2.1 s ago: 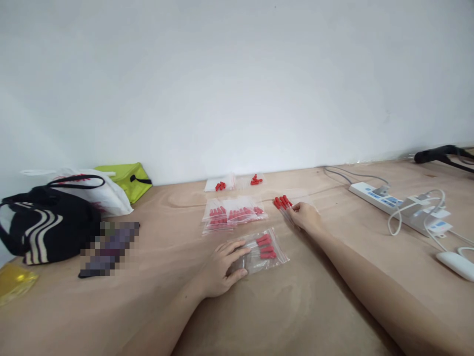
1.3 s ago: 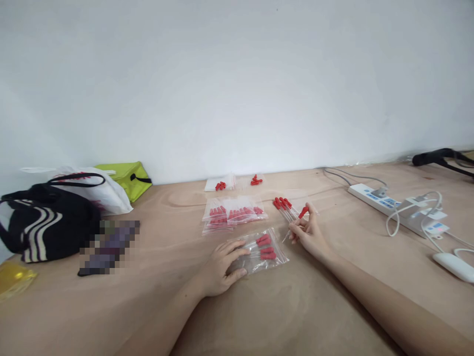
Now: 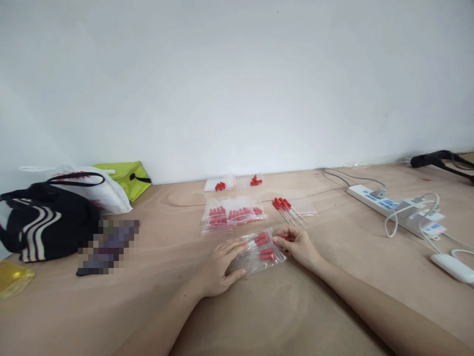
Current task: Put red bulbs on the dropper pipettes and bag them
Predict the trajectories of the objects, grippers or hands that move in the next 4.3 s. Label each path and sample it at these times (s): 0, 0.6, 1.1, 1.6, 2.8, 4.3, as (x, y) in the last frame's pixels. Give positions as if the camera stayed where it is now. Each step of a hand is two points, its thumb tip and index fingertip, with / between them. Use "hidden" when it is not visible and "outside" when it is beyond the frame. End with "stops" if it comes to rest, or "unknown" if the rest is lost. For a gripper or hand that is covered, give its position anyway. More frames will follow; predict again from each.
clear zip bag of droppers: (259, 251) (258, 252) (257, 252) (259, 251) (262, 209) (263, 208)
clear zip bag: (304, 208) (304, 208) (304, 208) (304, 208) (304, 208) (258, 271)
left hand: (243, 271)/(250, 247) (243, 271)/(250, 248) (243, 271)/(250, 248) (243, 272)/(251, 248) (244, 275)/(247, 248) (235, 258)/(238, 237)
right hand: (273, 239)/(277, 239) (270, 241)/(272, 240) (268, 246)/(272, 232) (267, 239)/(272, 242) (266, 205)/(269, 210) (265, 250)/(268, 242)

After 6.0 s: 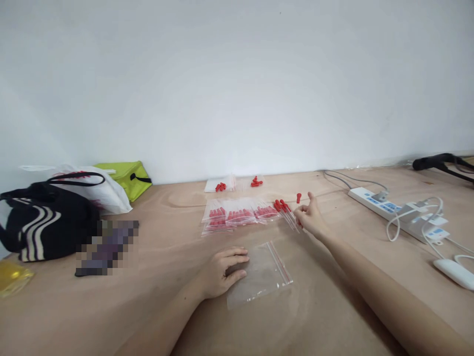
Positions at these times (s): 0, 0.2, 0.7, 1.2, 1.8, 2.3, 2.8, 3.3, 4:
clear zip bag of droppers: (217, 214) (217, 214) (217, 214) (217, 214) (209, 217) (224, 259) (233, 257) stops
dropper with red bulb: (298, 209) (292, 226) (286, 237) (283, 242) (284, 242) (285, 242) (280, 239) (273, 244) (269, 247)
left hand: (244, 273)/(251, 262) (242, 269)/(250, 261) (251, 289)/(259, 271) (218, 233)/(215, 230) (201, 221)/(198, 222) (244, 276)/(242, 266) (244, 278)/(249, 251) (243, 273)/(248, 250) (243, 272)/(247, 249)
right hand: (295, 213)/(306, 195) (289, 229)/(294, 208) (282, 234)/(291, 222) (280, 235)/(287, 226) (279, 235)/(286, 225) (281, 231)/(290, 224) (281, 230)/(290, 228) (281, 231)/(285, 233) (279, 236)/(283, 235)

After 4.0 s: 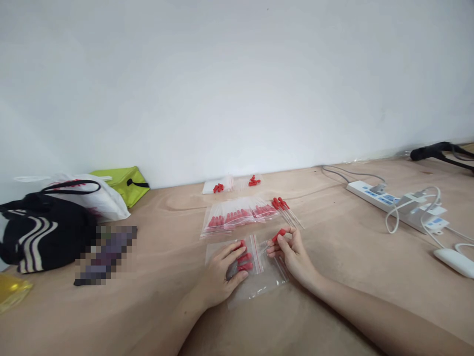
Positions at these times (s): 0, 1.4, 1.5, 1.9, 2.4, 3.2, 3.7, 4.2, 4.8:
clear zip bag: (261, 276) (261, 276) (261, 276) (261, 276) (261, 276) (262, 253) (261, 253) (262, 251) (260, 249)
clear zip bag of droppers: (234, 258) (238, 246) (234, 238) (222, 244) (212, 214) stops
dropper with red bulb: hidden hidden hidden hidden (291, 210) (299, 209) (299, 225) (295, 225) (273, 246)
left hand: (244, 273)/(247, 249) (229, 257)/(225, 234) (220, 246)/(210, 229) (217, 237)/(203, 221) (210, 204)/(209, 195) (255, 277)/(261, 252) (248, 268)/(254, 254) (249, 266)/(254, 253) (249, 267)/(254, 246)
right hand: (278, 234)/(283, 233) (252, 232)/(258, 236) (254, 229)/(258, 232) (247, 240)/(253, 242) (290, 211)/(291, 211) (296, 204)/(291, 203) (296, 220)/(307, 206) (294, 220)/(303, 210) (281, 241)/(285, 239)

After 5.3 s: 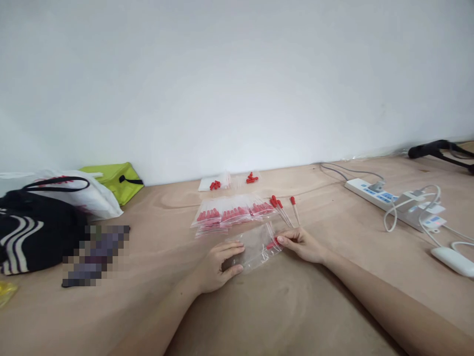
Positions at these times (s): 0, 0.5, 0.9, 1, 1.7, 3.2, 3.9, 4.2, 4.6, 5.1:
dropper with red bulb: (295, 209) (295, 209) (295, 205) (297, 205) (279, 230) (256, 245) (256, 245) (256, 245) hidden hidden
dropper with red bulb: hidden hidden hidden hidden hidden (295, 211) (295, 222) (277, 235) (262, 245) hidden
right hand: (278, 241)/(276, 252) (285, 225)/(284, 225) (292, 202)/(297, 198) (293, 201)/(297, 196) (290, 219)/(289, 217) (290, 208)/(290, 201) (294, 217)/(300, 210) (288, 224)/(286, 222) (276, 238)/(278, 237) (282, 222)/(282, 223)

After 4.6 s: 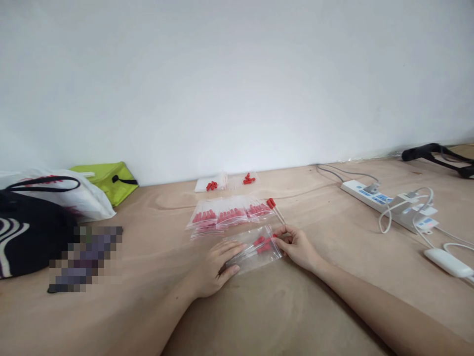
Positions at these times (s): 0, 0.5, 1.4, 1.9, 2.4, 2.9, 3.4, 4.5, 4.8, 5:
dropper with red bulb: (278, 211) (278, 211) (297, 224) (264, 241) hidden hidden hidden hidden hidden hidden
dropper with red bulb: (274, 211) (274, 211) (274, 211) (274, 211) (274, 211) (296, 208) (294, 226) (274, 237) (260, 244) hidden
right hand: (272, 240)/(275, 239) (278, 223)/(279, 225) (290, 223)/(311, 205) (273, 233)/(269, 231) (279, 214)/(282, 209) (292, 210)/(300, 198) (289, 225)/(303, 208) (278, 235)/(282, 232) (271, 246)/(266, 244) (272, 241)/(268, 234)

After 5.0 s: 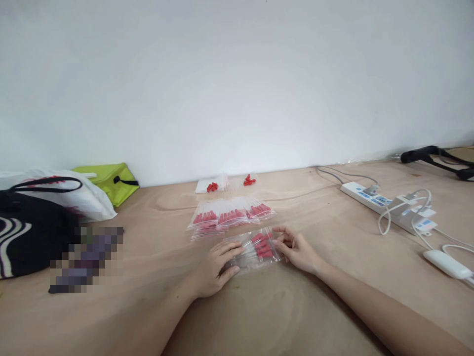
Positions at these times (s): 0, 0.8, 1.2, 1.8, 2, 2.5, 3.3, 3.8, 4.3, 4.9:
clear zip bag of droppers: (258, 209) (258, 209) (258, 209) (261, 208) (274, 206) (284, 207) (284, 207) (287, 207) (291, 206) (291, 206)
clear zip bag: (254, 249) (259, 257) (264, 260) (263, 260) (263, 260) (263, 262) (255, 226) (245, 223) (244, 222) (242, 218)
clear zip bag of droppers: (205, 216) (205, 216) (205, 216) (195, 215) (180, 218) (168, 221) stops
clear zip bag of droppers: (232, 213) (232, 213) (232, 213) (218, 209) (202, 213) (192, 219) stops
clear zip bag of droppers: hidden hidden hidden (237, 214) (237, 214) (233, 213) (215, 215) stops
left hand: (236, 267)/(247, 251) (233, 269)/(253, 257) (228, 243)/(235, 230) (229, 222)/(235, 214) (212, 225)/(218, 218) (238, 226)/(246, 219) (227, 222)/(229, 217) (236, 239)/(241, 228) (240, 237)/(239, 229) (239, 237)/(239, 231)
right hand: (272, 242)/(268, 235) (267, 241)/(272, 231) (276, 246)/(287, 249) (264, 216)/(253, 213) (279, 218)/(269, 211) (257, 252)/(263, 244) (258, 213)/(262, 219) (253, 219)/(255, 220) (256, 240)/(254, 225) (242, 230)/(242, 226)

